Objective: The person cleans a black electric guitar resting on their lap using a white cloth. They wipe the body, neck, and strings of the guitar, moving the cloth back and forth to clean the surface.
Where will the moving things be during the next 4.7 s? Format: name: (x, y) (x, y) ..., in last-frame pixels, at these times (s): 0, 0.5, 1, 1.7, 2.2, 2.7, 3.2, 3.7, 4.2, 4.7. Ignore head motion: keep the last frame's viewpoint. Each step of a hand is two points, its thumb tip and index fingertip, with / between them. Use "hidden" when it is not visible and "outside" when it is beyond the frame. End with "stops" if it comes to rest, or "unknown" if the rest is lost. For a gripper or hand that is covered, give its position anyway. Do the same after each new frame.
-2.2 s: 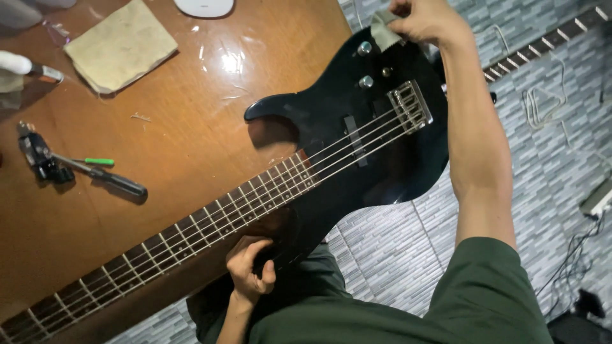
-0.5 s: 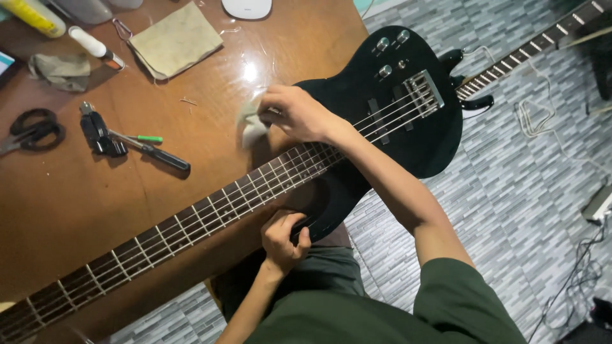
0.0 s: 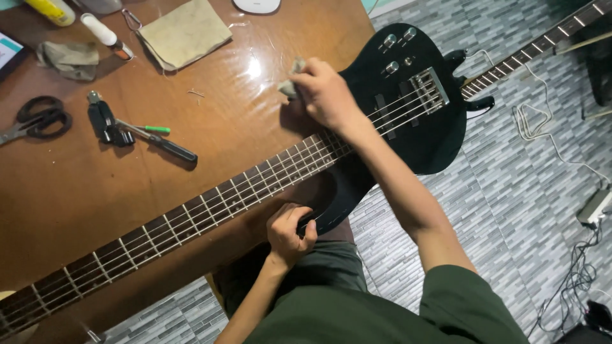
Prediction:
small off-white cleaning cloth: (293, 82) (317, 77) (340, 71) (287, 73) (361, 65) (326, 88) (356, 65) (376, 58) (405, 67) (348, 97)
right hand: (295, 89)/(296, 78) (338, 80)/(323, 74) (356, 84)/(347, 75) (306, 89)/(298, 73) (380, 87)/(366, 77) (348, 100)/(339, 94) (373, 85)/(368, 79) (396, 65)/(388, 60) (424, 76)/(413, 67) (359, 110)/(354, 107)

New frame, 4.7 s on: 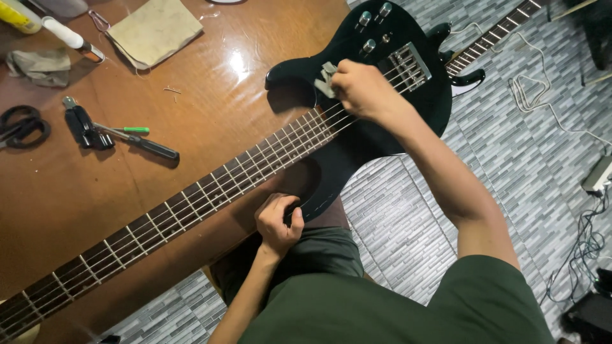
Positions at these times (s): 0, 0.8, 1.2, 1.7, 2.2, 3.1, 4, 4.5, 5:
small off-white cleaning cloth: (327, 80) (361, 86) (312, 125) (304, 138) (401, 67) (419, 49) (422, 49) (420, 10) (411, 18)
right hand: (340, 92)/(334, 90) (383, 101)/(373, 91) (341, 124)/(327, 123) (336, 134)/(319, 129) (404, 88)/(390, 78) (433, 44)/(428, 35) (425, 50)/(423, 43) (420, 7)/outside (427, 6)/outside

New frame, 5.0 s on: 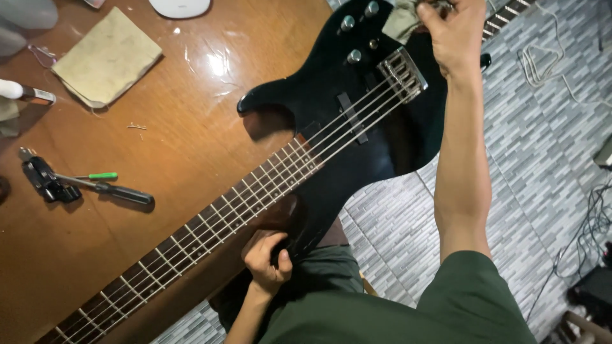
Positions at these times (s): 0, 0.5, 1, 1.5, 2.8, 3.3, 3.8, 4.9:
small off-white cleaning cloth: (402, 21) (351, 59) (353, 58) (373, 21) (363, 32) (370, 16) (373, 30) (363, 25)
right hand: (420, 4)/outside (359, 66)/(348, 56) (351, 59)/(366, 59) (363, 2)/outside (377, 26)/(386, 41) (385, 6)/(384, 23) (384, 47)/(375, 35) (381, 11)/(383, 37)

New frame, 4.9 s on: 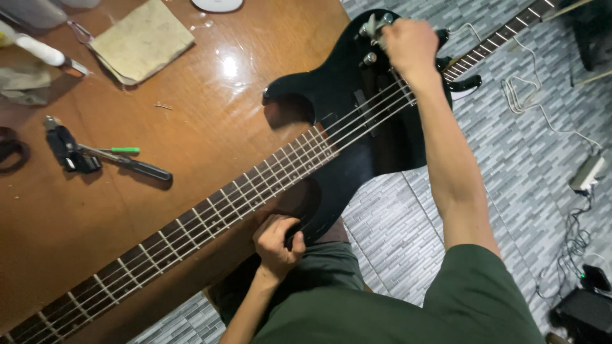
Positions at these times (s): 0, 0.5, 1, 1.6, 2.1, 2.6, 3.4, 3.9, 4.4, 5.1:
small off-white cleaning cloth: (375, 32) (411, 37) (398, 42) (377, 39) (377, 39) (400, 28) (394, 32) (392, 29) (385, 34) (384, 30)
left hand: (297, 231)/(299, 222) (298, 231)/(299, 222) (298, 231)/(299, 222) (356, 305)/(372, 298) unknown
right hand: (392, 21)/(392, 44) (431, 15)/(429, 29) (395, 16)/(401, 22) (391, 44)/(390, 49) (386, 43)/(389, 48) (406, 33)/(397, 46) (399, 40)/(405, 56) (400, 50)/(398, 58) (402, 51)/(389, 42) (386, 29)/(397, 46)

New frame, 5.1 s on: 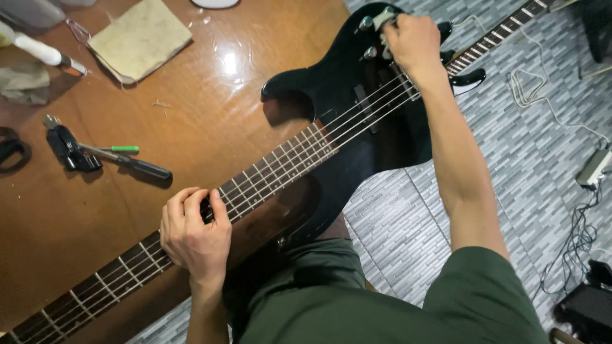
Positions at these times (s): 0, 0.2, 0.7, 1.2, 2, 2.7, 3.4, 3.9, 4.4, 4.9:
small off-white cleaning cloth: (384, 24) (406, 22) (400, 29) (384, 41) (408, 27) (378, 43) (379, 27) (415, 21) (377, 21) (414, 26)
right hand: (387, 24)/(398, 41) (397, 35)/(411, 43) (404, 38)/(405, 40) (392, 46)/(383, 38) (409, 11)/(406, 13) (397, 43)/(397, 40) (385, 30)/(399, 54) (422, 1)/(412, 19) (378, 31)/(394, 36) (428, 29)/(418, 32)

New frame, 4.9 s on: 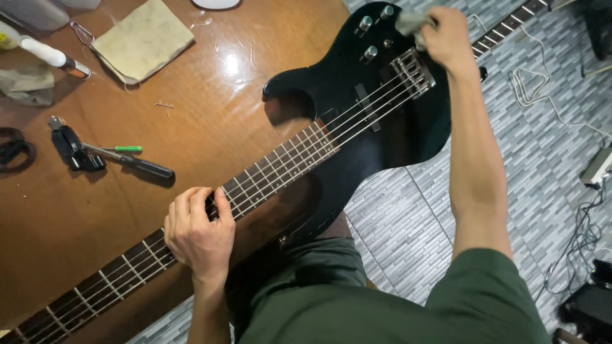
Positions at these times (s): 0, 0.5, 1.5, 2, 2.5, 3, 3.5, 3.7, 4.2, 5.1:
small off-white cleaning cloth: (412, 25) (416, 63) (404, 78) (390, 90) (403, 87) (414, 102) (393, 118) (392, 120) (398, 114) (376, 119)
left hand: (213, 186)/(209, 192) (212, 185)/(209, 191) (212, 186)/(208, 190) (215, 187)/(210, 190) (214, 186)/(209, 188) (215, 187)/(211, 189) (259, 187)/(253, 181) (316, 154)/(317, 144) (364, 127)/(366, 127) (367, 89)/(382, 78)
right hand: (426, 27)/(417, 30) (420, 68)/(410, 63) (401, 114)/(389, 94) (378, 109)/(379, 106) (392, 104)/(395, 100) (424, 110)/(422, 106) (362, 143)/(375, 127) (356, 147)/(370, 128) (371, 143)/(374, 128) (381, 132)/(386, 126)

